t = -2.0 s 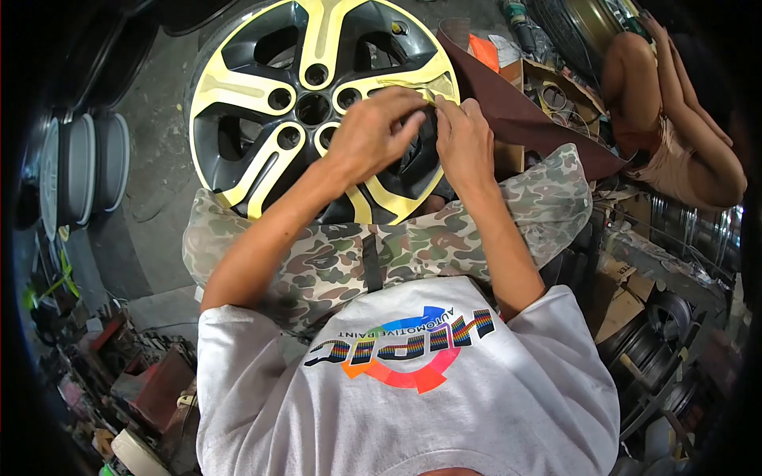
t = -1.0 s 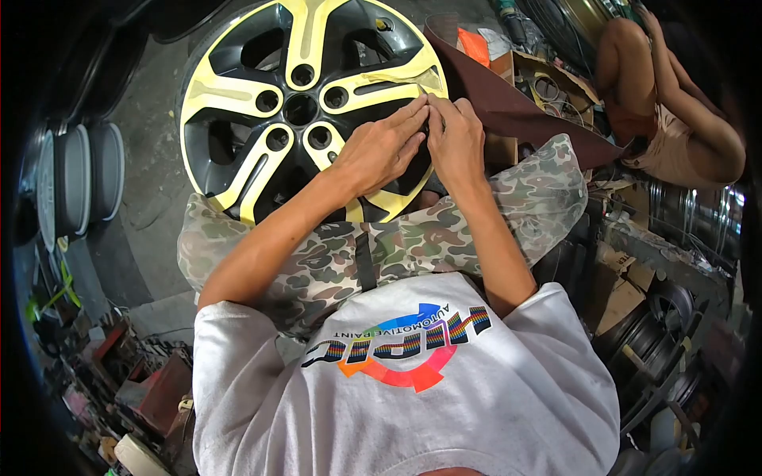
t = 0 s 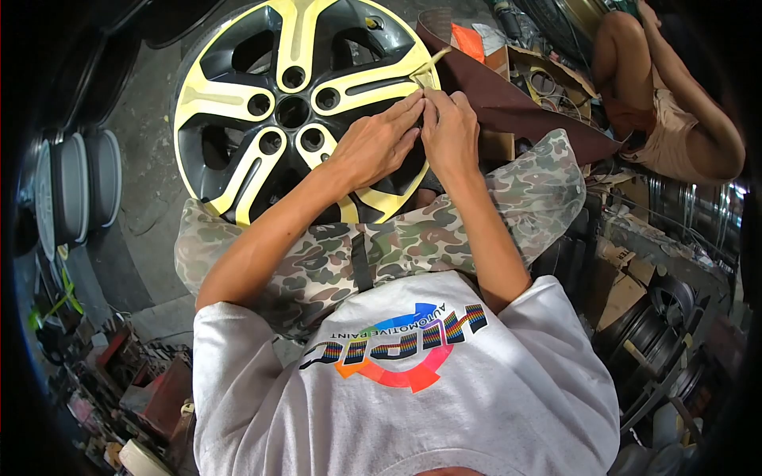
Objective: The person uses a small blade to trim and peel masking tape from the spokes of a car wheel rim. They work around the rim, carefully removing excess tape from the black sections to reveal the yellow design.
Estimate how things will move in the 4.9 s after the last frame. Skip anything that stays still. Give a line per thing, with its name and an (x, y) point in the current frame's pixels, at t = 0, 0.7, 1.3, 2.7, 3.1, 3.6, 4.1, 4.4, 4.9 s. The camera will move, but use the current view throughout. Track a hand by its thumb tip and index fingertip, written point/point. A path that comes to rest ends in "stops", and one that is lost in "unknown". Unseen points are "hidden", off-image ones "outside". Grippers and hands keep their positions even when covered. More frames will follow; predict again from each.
small metal blade: (420, 88) (421, 89) (426, 89) (432, 93) (431, 96) (427, 95) (446, 95) (440, 96) (437, 94)
strip of yellow masking tape: (429, 64) (429, 64) (429, 64) (429, 64) (429, 64) (429, 64) (447, 64) (448, 56) (441, 50)
left hand: (412, 136)/(420, 104) (413, 133)/(421, 103) (418, 137)/(427, 106) (422, 143)/(431, 110) (422, 146)/(432, 111) (420, 143)/(430, 109) (415, 74)/(402, 63) (424, 75)/(409, 71) (422, 70)/(408, 67)
right hand: (430, 103)/(427, 93) (430, 99)/(430, 93) (434, 104)/(433, 96) (438, 108)/(440, 98) (441, 108)/(438, 101) (439, 104)/(436, 99) (456, 111)/(456, 102) (452, 115)/(451, 105) (446, 111)/(445, 99)

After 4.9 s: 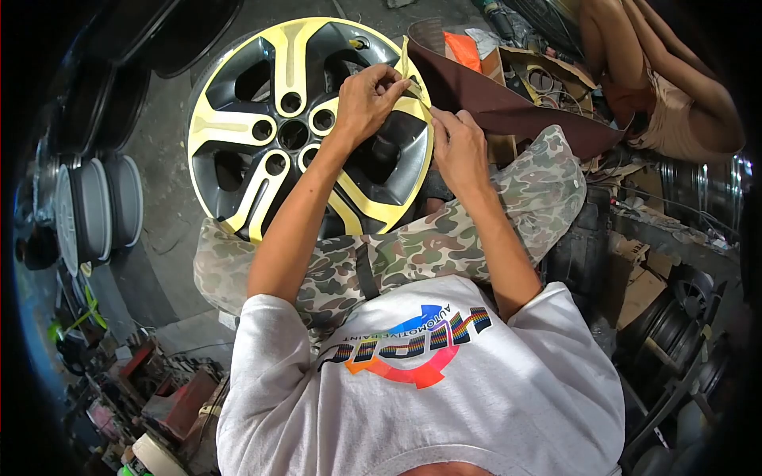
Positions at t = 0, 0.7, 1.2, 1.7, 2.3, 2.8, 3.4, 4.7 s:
small metal blade: (425, 105) (424, 102) (426, 102) (426, 100) (427, 102) (472, 85) (441, 48) (331, 171)
strip of yellow masking tape: (405, 64) (403, 65) (399, 67) (398, 68) (398, 69) (233, 31) hidden hidden
left hand: (408, 83)/(396, 82) (408, 84)/(395, 83) (402, 87)/(391, 85) (400, 89)/(389, 86) (402, 87)/(390, 85) (244, 44)/(252, 42) (143, 148)/(166, 160) (254, 157)/(256, 151)
right hand: (435, 120)/(434, 108) (438, 117)/(436, 107) (444, 110)/(438, 99) (446, 110)/(437, 96) (442, 109)/(436, 99) (482, 98)/(481, 86) (461, 63)/(454, 49) (348, 171)/(338, 162)

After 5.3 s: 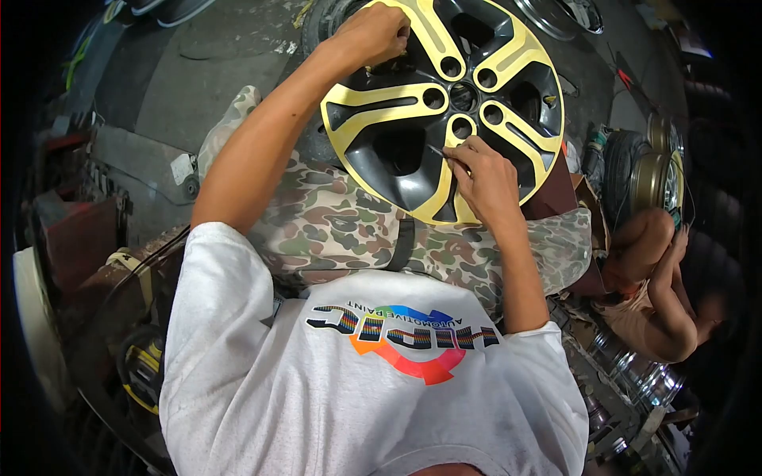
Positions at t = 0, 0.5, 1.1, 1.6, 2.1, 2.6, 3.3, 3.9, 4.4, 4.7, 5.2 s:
black wheel rim with yellow masking: (462, 96) (462, 96) (463, 97) (460, 98) (459, 83) (454, 69) (451, 52) (456, 54) stops
small metal blade: (437, 150) (458, 161) (584, 149) (572, 110) (566, 110) (577, 116) (558, 138) (552, 148) (564, 136) (551, 131) (550, 140)
left hand: (404, 38)/(396, 36) (447, 162)/(441, 151) (433, 63)/(414, 64) (355, 67)/(325, 91) (358, 22)/(338, 45) (363, 0)/(344, 2) outside/(334, 1) outside (500, 106)/(506, 95) (486, 102)/(495, 92) (493, 114)/(509, 103)
right hand: (453, 161)/(448, 152) (464, 166)/(467, 159) (569, 149)/(575, 163) (568, 107)/(561, 119) (562, 115)/(557, 122) (569, 119)/(555, 130) (547, 137)/(530, 147) (548, 157)/(545, 160) (568, 149)/(564, 145) (559, 143)/(557, 139) (532, 132)/(531, 147)

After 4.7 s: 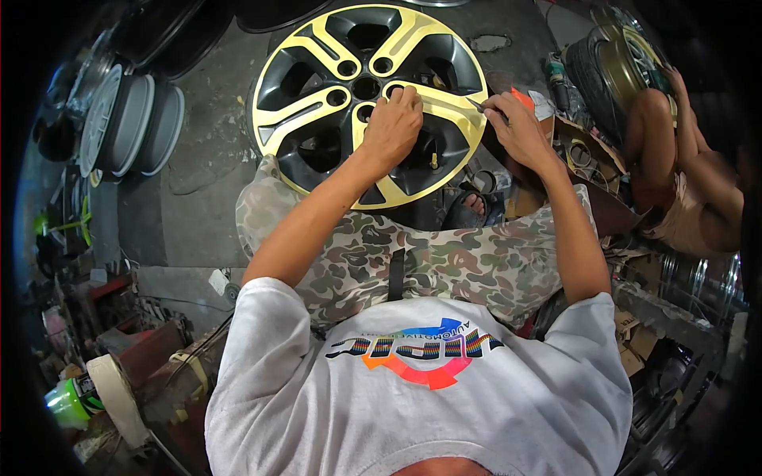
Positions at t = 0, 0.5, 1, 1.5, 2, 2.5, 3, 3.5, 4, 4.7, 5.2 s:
small metal blade: (476, 105) (492, 109) (494, 99) (470, 87) (469, 92) (445, 97) (416, 86) (415, 88) (418, 91) (425, 85) (444, 75)
left hand: (409, 118)/(413, 104) (421, 124)/(429, 105) (439, 138)/(460, 115) (461, 251)/(509, 243) (505, 350)/(496, 331) (454, 163)/(443, 149) (444, 141)/(426, 130) (436, 143)/(421, 130) (431, 141)/(416, 135) (415, 131)/(403, 126) (266, 125)/(265, 153)
right hand: (488, 111)/(488, 107) (469, 114)/(481, 126) (473, 112)/(493, 118) (460, 93)/(470, 88) (471, 92)/(468, 104) (452, 101)/(447, 95) (429, 82)/(423, 81) (427, 86)/(421, 85) (433, 85)/(426, 83) (441, 90)/(436, 86) (453, 79)/(457, 77)

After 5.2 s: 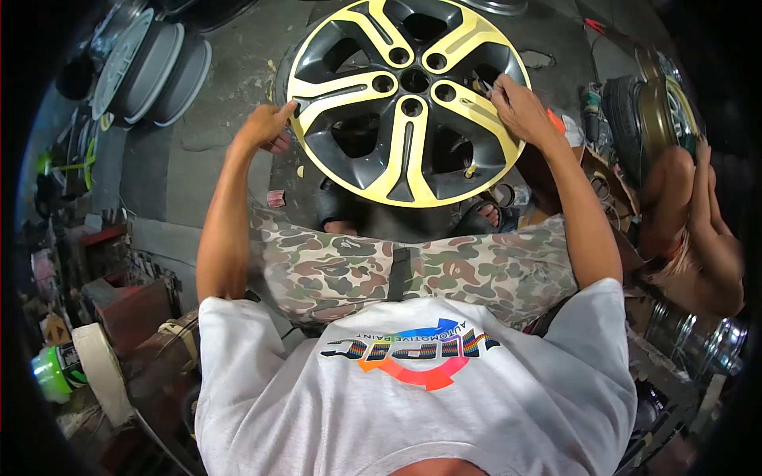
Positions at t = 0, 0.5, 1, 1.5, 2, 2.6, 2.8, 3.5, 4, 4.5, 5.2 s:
small metal blade: (486, 84) (471, 85) (449, 120) (436, 117) (436, 123) (435, 125) (432, 124) (436, 130) (437, 133) stops
left hand: (294, 99)/(287, 127) (298, 100)/(304, 121) (313, 31)/(303, 33) (356, 43)/(346, 50) (408, 126)/(412, 118) (410, 139)/(427, 122) (409, 137)/(426, 119) (411, 140)/(428, 120) (411, 143)/(428, 124) stops
right hand: (494, 90)/(498, 88) (471, 90)/(478, 93) (450, 119)/(453, 133) (447, 120)/(449, 117) (446, 127)/(445, 122) (443, 129)/(443, 125) (440, 130)/(440, 126) (445, 135)/(445, 130) (447, 136)/(446, 131) (444, 138)/(445, 133) (450, 141)/(448, 137)

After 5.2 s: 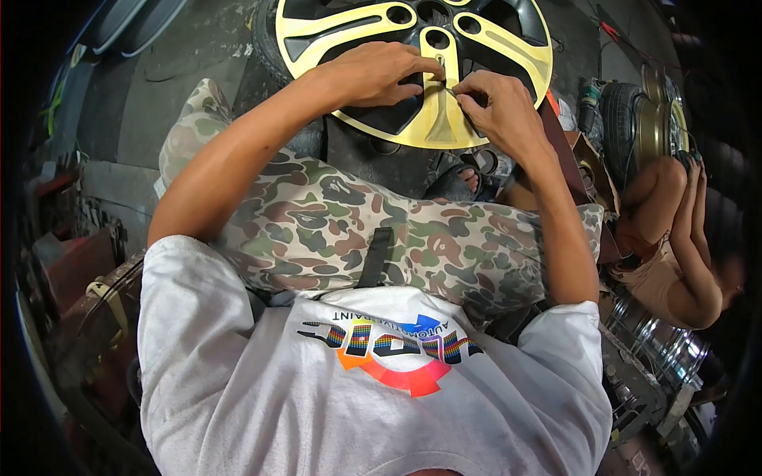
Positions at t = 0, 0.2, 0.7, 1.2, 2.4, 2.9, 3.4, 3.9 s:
small metal blade: (450, 89) (447, 93) (449, 94) (447, 98) (447, 99) (444, 99) (443, 103) (442, 104)
left hand: (417, 91)/(439, 74) (416, 91)/(440, 74) (413, 88)/(437, 71) (418, 123)/(428, 105) (466, 191)/(462, 169) (460, 189)/(457, 168) stops
right hand: (467, 96)/(463, 91) (460, 100)/(456, 95) (463, 99)/(460, 94) (464, 108)/(458, 102) (463, 109)/(460, 101) (459, 109)/(453, 102) (460, 112)/(458, 100) (459, 116)/(455, 108)

